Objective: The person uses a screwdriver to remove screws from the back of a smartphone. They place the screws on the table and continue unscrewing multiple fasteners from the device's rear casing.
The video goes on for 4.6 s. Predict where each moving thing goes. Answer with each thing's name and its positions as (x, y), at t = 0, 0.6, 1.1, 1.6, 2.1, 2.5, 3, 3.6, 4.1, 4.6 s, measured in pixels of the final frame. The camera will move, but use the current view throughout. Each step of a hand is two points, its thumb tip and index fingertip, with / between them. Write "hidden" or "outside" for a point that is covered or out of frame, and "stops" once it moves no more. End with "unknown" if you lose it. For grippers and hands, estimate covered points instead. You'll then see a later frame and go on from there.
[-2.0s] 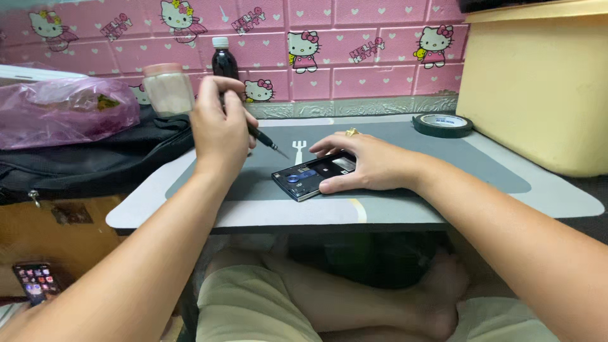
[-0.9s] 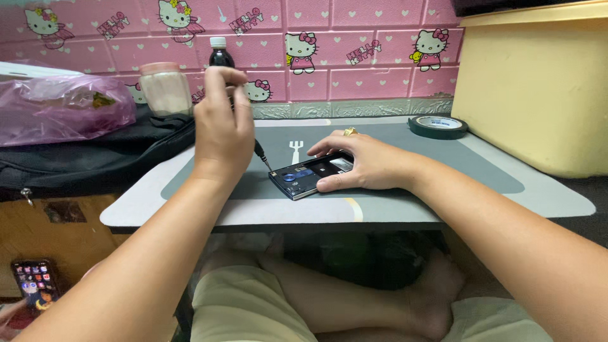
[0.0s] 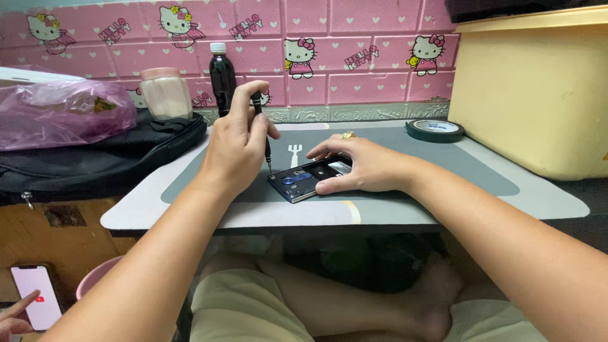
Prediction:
black precision screwdriver: (263, 128) (265, 135) (263, 126) (260, 128) (238, 121) (233, 123) (266, 127) (284, 127) (297, 126) (299, 124)
left hand: (264, 114)/(269, 86) (263, 112)/(269, 90) (267, 120)/(271, 85) (265, 139)/(261, 83) (253, 129)/(246, 118) (248, 123)/(237, 121) (277, 132)/(254, 88) (293, 133)/(277, 93) (297, 135)/(302, 84) (297, 123)/(303, 83)
right hand: (315, 191)/(309, 159) (316, 192)/(310, 157) (316, 191)/(310, 159) (316, 192)/(309, 159) (315, 192)/(309, 159) (315, 193)/(309, 159) (314, 193)/(308, 168) stops

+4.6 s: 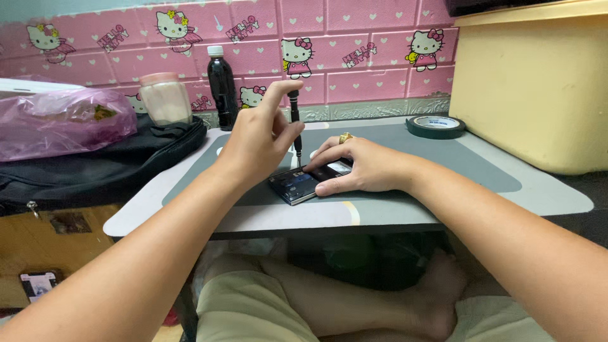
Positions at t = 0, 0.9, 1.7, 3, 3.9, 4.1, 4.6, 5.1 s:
black precision screwdriver: (296, 125) (293, 124) (239, 121) (232, 125) (260, 136) (254, 133) (241, 119) (243, 122)
left hand: (295, 125)/(299, 85) (295, 131)/(294, 83) (255, 125)/(249, 116) (244, 126)/(234, 124) (270, 140)/(246, 97) (264, 136)/(236, 94) (249, 122)/(214, 82) (252, 121)/(224, 83)
right hand: (315, 195)/(308, 174) (315, 195)/(306, 172) (315, 194)/(307, 172) (315, 194)/(310, 170) (314, 195)/(308, 172) (315, 196)/(308, 166) (316, 203)/(305, 146) (316, 203)/(306, 156)

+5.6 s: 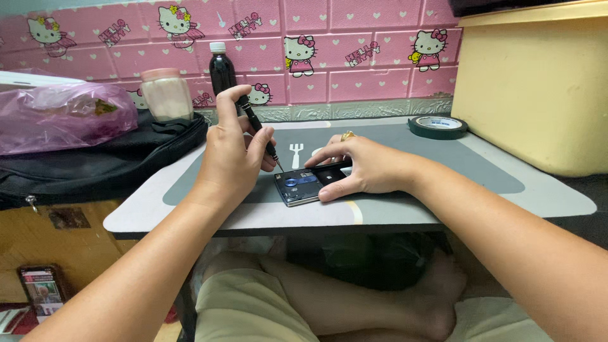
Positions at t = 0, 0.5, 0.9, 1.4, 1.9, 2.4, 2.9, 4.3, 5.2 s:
black precision screwdriver: (259, 130) (273, 129) (274, 129) (272, 129) (270, 130) (266, 126) (230, 127) (268, 141) (285, 137)
left hand: (267, 129)/(248, 91) (273, 137)/(269, 87) (275, 133)/(275, 85) (273, 133)/(270, 84) (277, 138)/(268, 85) (273, 139)/(249, 71) (243, 130)/(233, 123) (281, 153)/(262, 98) (290, 148)/(293, 94)

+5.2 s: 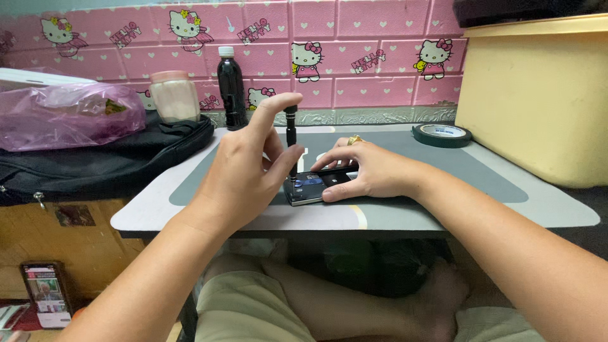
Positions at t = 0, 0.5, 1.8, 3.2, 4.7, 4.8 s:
black precision screwdriver: (292, 141) (285, 142) (243, 118) (329, 138) (327, 139) (322, 135)
left hand: (296, 151)/(301, 99) (287, 154)/(287, 98) (257, 125)/(243, 108) (330, 139)/(342, 99) (333, 151)/(336, 91) (326, 146)/(326, 84)
right hand: (324, 199)/(312, 173) (323, 199)/(311, 173) (328, 201)/(315, 170) (330, 187)/(318, 172) stops

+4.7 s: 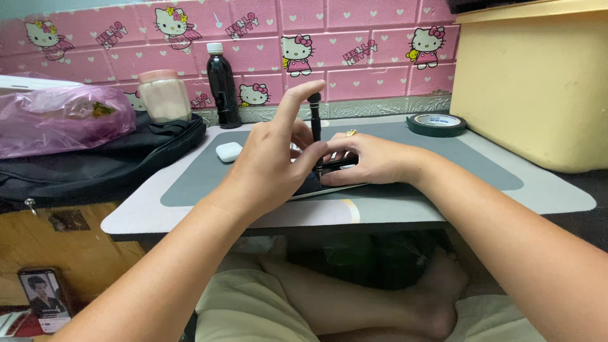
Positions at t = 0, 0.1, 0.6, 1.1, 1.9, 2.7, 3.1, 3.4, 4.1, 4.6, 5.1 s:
black precision screwdriver: (316, 134) (311, 130) (236, 122) (250, 112) (303, 130) (311, 131) (311, 132) (313, 129) (310, 130) (311, 129) (269, 113)
left hand: (323, 145)/(323, 84) (315, 141)/(312, 77) (248, 123)/(236, 118) (260, 116)/(249, 101) (309, 135)/(301, 86) (316, 121)/(316, 85) (318, 116)/(317, 86) (316, 118)/(321, 84) (311, 120)/(315, 83) (315, 129)/(315, 85) (277, 121)/(263, 79)
right hand: (323, 182)/(312, 167) (323, 181)/(312, 167) (322, 183)/(310, 161) (321, 180)/(310, 164) (317, 178)/(317, 171) (316, 178)/(316, 173) (316, 177)/(315, 171) (317, 177)/(317, 170) (317, 178)/(318, 171) (318, 177)/(317, 172) (333, 165)/(333, 154)

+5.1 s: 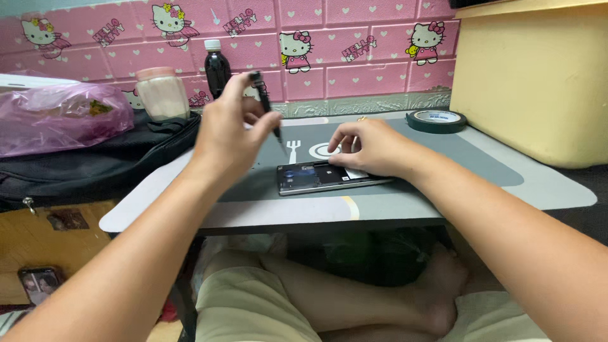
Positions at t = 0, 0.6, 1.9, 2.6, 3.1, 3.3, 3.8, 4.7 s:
black precision screwdriver: (268, 109) (219, 108) (290, 136) (298, 135) (299, 135) (298, 135) (283, 124) (242, 138)
black smartphone with open back: (331, 177) (336, 170) (334, 177) (334, 178) (335, 178) (335, 178) (334, 178) (316, 179)
left hand: (277, 117)/(262, 75) (234, 108)/(219, 102) (301, 142)/(283, 91) (301, 141)/(300, 92) (300, 140)/(302, 89) (296, 137)/(301, 89) (292, 141)/(271, 76) (253, 143)/(232, 115)
right hand: (333, 161)/(333, 151) (336, 158)/(320, 132) (327, 163)/(325, 146) (327, 164)/(321, 150) (328, 164)/(321, 149) (328, 164)/(322, 149) (328, 164)/(323, 149) (323, 164)/(330, 149)

